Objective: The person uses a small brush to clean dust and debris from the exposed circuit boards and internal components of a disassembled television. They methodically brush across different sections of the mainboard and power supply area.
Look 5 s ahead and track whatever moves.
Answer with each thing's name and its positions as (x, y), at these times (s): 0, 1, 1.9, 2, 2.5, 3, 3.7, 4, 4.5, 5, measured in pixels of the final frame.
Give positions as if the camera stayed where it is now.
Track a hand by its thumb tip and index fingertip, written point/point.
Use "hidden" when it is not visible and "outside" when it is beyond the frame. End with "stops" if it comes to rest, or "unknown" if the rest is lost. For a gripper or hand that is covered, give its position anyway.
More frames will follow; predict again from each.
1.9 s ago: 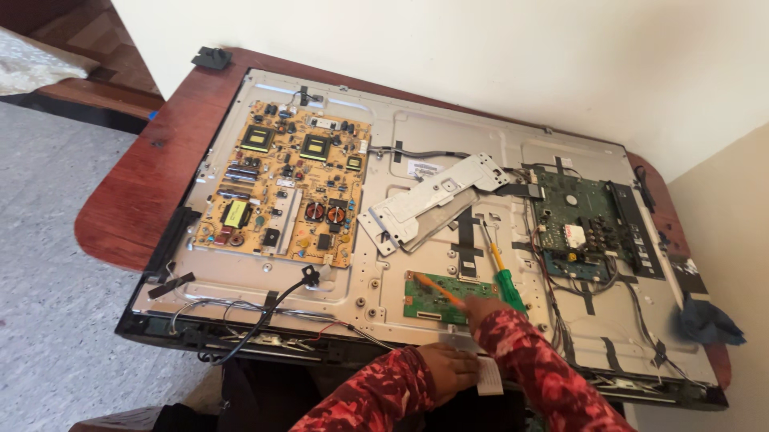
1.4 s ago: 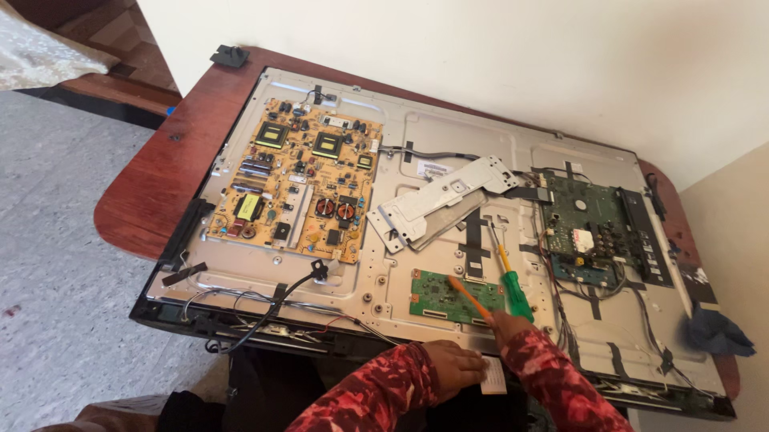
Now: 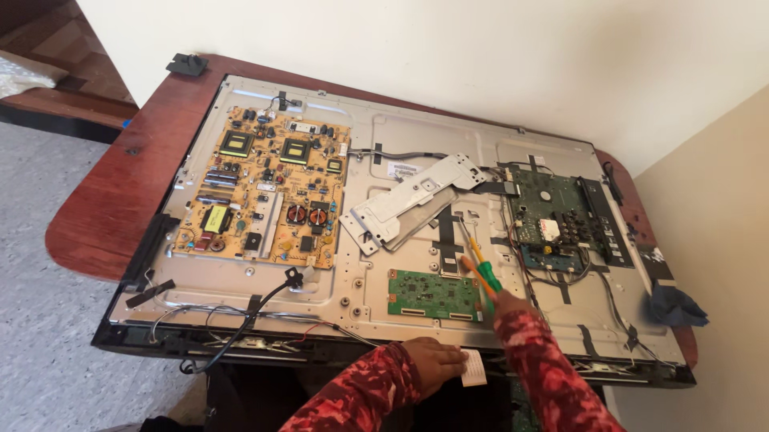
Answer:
orange toothbrush: (482, 282) (461, 302) (466, 295) (457, 301) (463, 299) (491, 284) (479, 305) (485, 310) (408, 220) (401, 245)
white flat ribbon cable: (473, 367) (470, 377) (472, 369) (470, 376) (463, 339) stops
left hand: (438, 381)/(461, 369) (440, 380)/(459, 370) (437, 381)/(459, 372) (435, 385)/(459, 373) (406, 283)/(402, 276) (296, 273)/(279, 246) (295, 267)/(274, 247) (295, 268)/(276, 250) (360, 257)/(342, 229) (376, 256)/(354, 214)
right hand: (487, 304)/(492, 309) (465, 324)/(473, 336) (464, 313)/(471, 323) (464, 313)/(471, 323) (469, 315)/(475, 324) (467, 286)/(474, 291) (474, 302)/(484, 298) (481, 336)/(491, 330) (425, 241)/(421, 240) (415, 268)/(419, 266)

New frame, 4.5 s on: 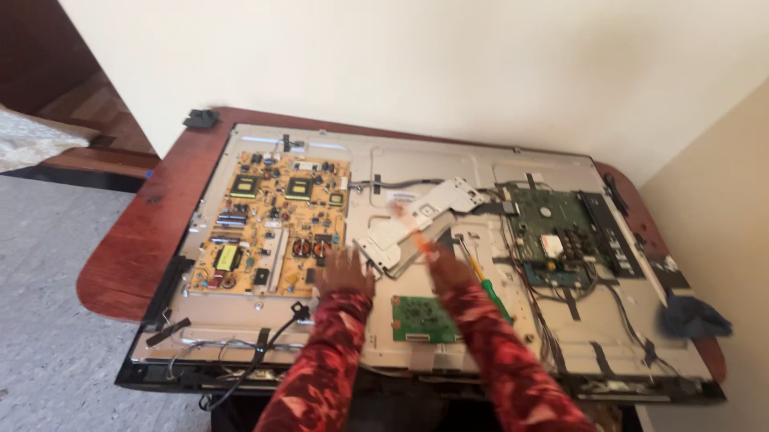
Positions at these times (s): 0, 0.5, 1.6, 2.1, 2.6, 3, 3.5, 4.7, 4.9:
orange toothbrush: (417, 234) (412, 259) (581, 306) (620, 386) (613, 385) (605, 387) (593, 376) (507, 387) (516, 377)
left hand: (372, 272)/(355, 246) (388, 271)/(365, 231) (379, 262)/(360, 226) (404, 258)/(403, 244) (405, 268)/(406, 262) (401, 270)/(402, 260) (402, 278)/(401, 254) (419, 359)/(419, 342) (421, 352)/(419, 333)
right hand: (434, 253)/(432, 253) (426, 281)/(430, 278) (573, 343)/(566, 337) (612, 425)/(603, 421) (609, 427)/(598, 413) (603, 422)/(593, 409) (590, 417)/(580, 408) (530, 427)/(534, 407) (535, 421)/(537, 409)

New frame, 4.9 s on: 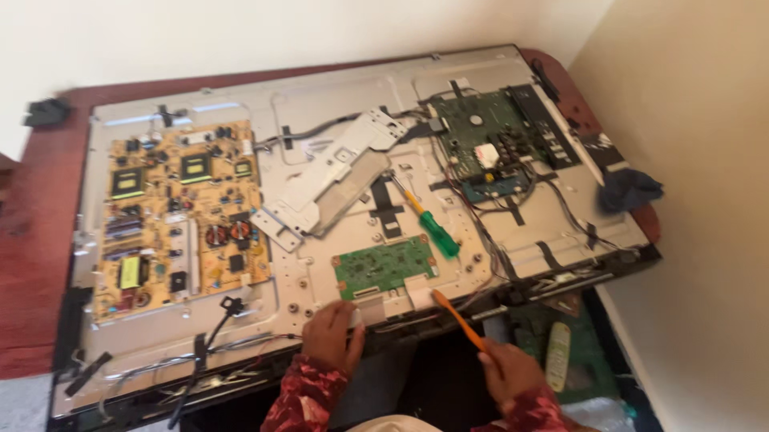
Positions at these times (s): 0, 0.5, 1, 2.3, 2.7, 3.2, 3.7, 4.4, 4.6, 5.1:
orange toothbrush: (463, 323) (450, 327) (448, 319) (458, 292) (467, 284) (454, 283) (459, 281) (432, 280) (468, 274) (458, 278)
white flat ribbon cable: (419, 292) (419, 292) (419, 292) (419, 292) (433, 302) (440, 325) (444, 325) (444, 331) (444, 327) (434, 302)
left hand: (361, 332)/(355, 313) (420, 351)/(417, 318) (418, 347)/(417, 313) (417, 341)/(419, 315) (450, 338)/(428, 292) (439, 350)/(443, 334) (438, 350)/(443, 334) (435, 356)/(441, 341) (434, 353)/(441, 338) (412, 317)/(411, 309)
right hand: (486, 360)/(486, 347) (473, 362)/(472, 343) (473, 362)/(477, 351) (469, 321)/(473, 317) (483, 315)/(484, 299) (490, 290)/(500, 306) (503, 290)/(488, 279) (477, 297)/(468, 286) (509, 283)/(502, 281) (496, 282)/(487, 281)

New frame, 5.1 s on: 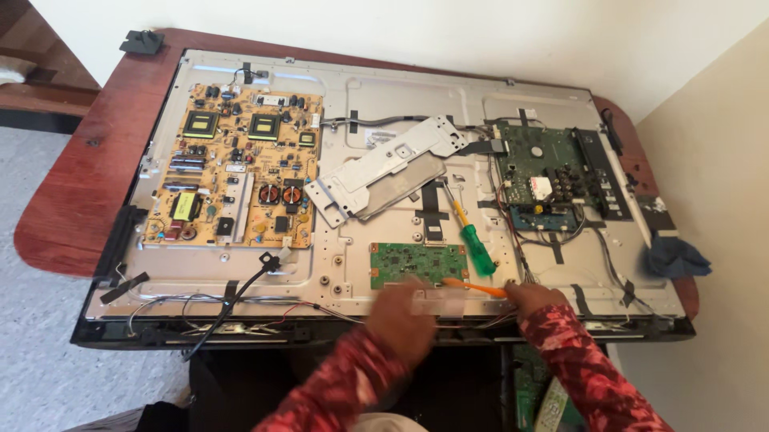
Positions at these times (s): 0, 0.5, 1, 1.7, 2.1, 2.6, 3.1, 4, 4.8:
orange toothbrush: (479, 288) (463, 290) (413, 282) (431, 280) (425, 288) (453, 287) (418, 284) (448, 287) (481, 285)
white flat ribbon cable: (394, 305) (395, 313) (397, 321) (392, 323) (391, 328) (394, 323) hidden hidden hidden
left hand: (429, 313)/(429, 305) (428, 332)/(430, 296) (410, 379)/(433, 338) (410, 372)/(425, 341) (405, 362)/(424, 341) (405, 364)/(418, 346) (405, 364)/(419, 349) (401, 355)/(427, 342) (410, 365)/(428, 350)
right hand: (518, 300)/(509, 297) (507, 309)/(491, 299) (463, 288)/(447, 281) (477, 286)/(460, 276) (473, 293)/(452, 281) (497, 292)/(479, 282) (458, 283)/(439, 275) (489, 289)/(472, 280) (508, 282)/(499, 275)

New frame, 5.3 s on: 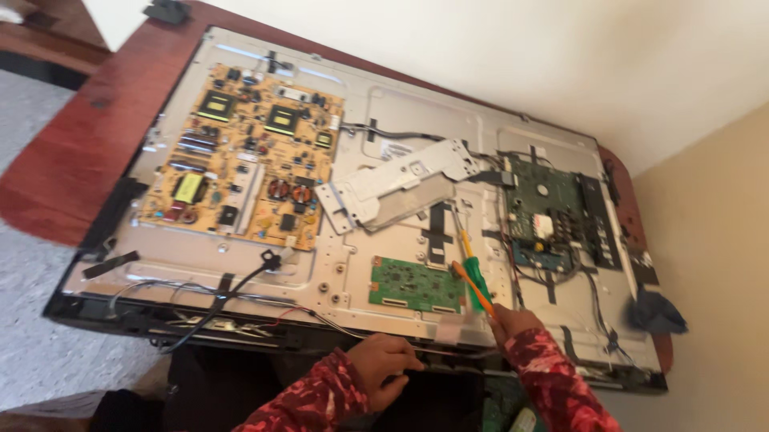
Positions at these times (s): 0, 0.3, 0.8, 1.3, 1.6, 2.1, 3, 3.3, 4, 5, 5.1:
orange toothbrush: (477, 292) (480, 286) (468, 274) (473, 275) (445, 267) (442, 273) (501, 304) (528, 305) (479, 292) (449, 291) (453, 291)
white flat ribbon cable: hidden hidden (399, 338) (399, 339) hidden hidden (409, 342) (406, 334) (400, 320) (397, 315) (396, 314)
white flat ribbon cable: (447, 331) (447, 331) (447, 331) (447, 331) (447, 331) (447, 331) (447, 331) (447, 331) (453, 327) (444, 316) (444, 315)
left hand: (404, 382)/(420, 370) (401, 382)/(417, 372) (403, 385)/(419, 375) (403, 389)/(418, 377) (400, 383)/(418, 368) (403, 387)/(425, 357) (396, 360)/(414, 338) (399, 335)/(400, 306) (396, 303)/(388, 309) (391, 300)/(379, 307) (392, 301)/(380, 308)
right hand: (490, 321)/(492, 315) (510, 319)/(509, 310) (508, 292)/(498, 286) (507, 311)/(499, 289) (488, 295)/(476, 278) (484, 297)/(470, 281) (518, 319)/(520, 313) (522, 333)/(533, 334) (456, 317)/(467, 320) (428, 325)/(457, 320) (430, 322)/(456, 321)

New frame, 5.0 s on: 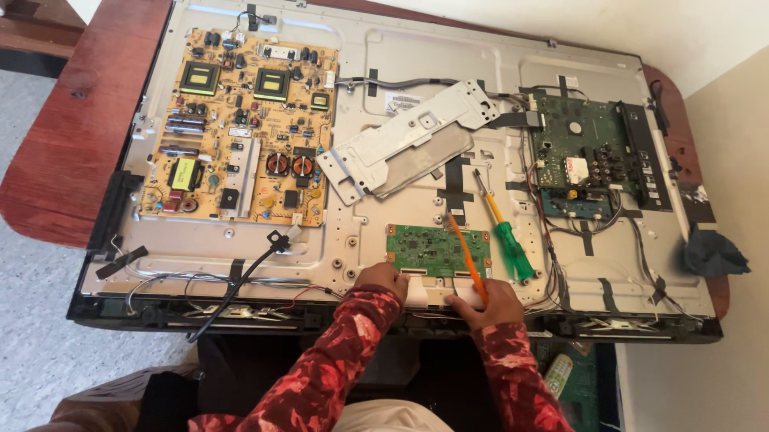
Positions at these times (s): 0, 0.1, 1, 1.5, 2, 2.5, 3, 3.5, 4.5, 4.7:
orange toothbrush: (470, 262) (474, 262) (465, 266) (452, 273) (466, 267) (466, 264) (466, 262) (464, 263) (454, 262) (457, 262)
left hand: (408, 277)/(396, 284) (409, 277)/(397, 285) (412, 277)/(398, 287) (412, 278)/(399, 281) (411, 280)/(392, 285) (414, 269)/(413, 264) (439, 265)/(445, 261) (444, 280)/(461, 272) (448, 282)/(449, 279) (446, 289)/(456, 275)
right hand: (449, 300)/(480, 292) (451, 298)/(479, 293) (456, 297)/(476, 287) (460, 301)/(473, 286) (452, 296)/(478, 287) (454, 298)/(479, 288) (454, 298)/(478, 284) (457, 294)/(478, 281) (454, 294)/(471, 271) (458, 300)/(474, 268)

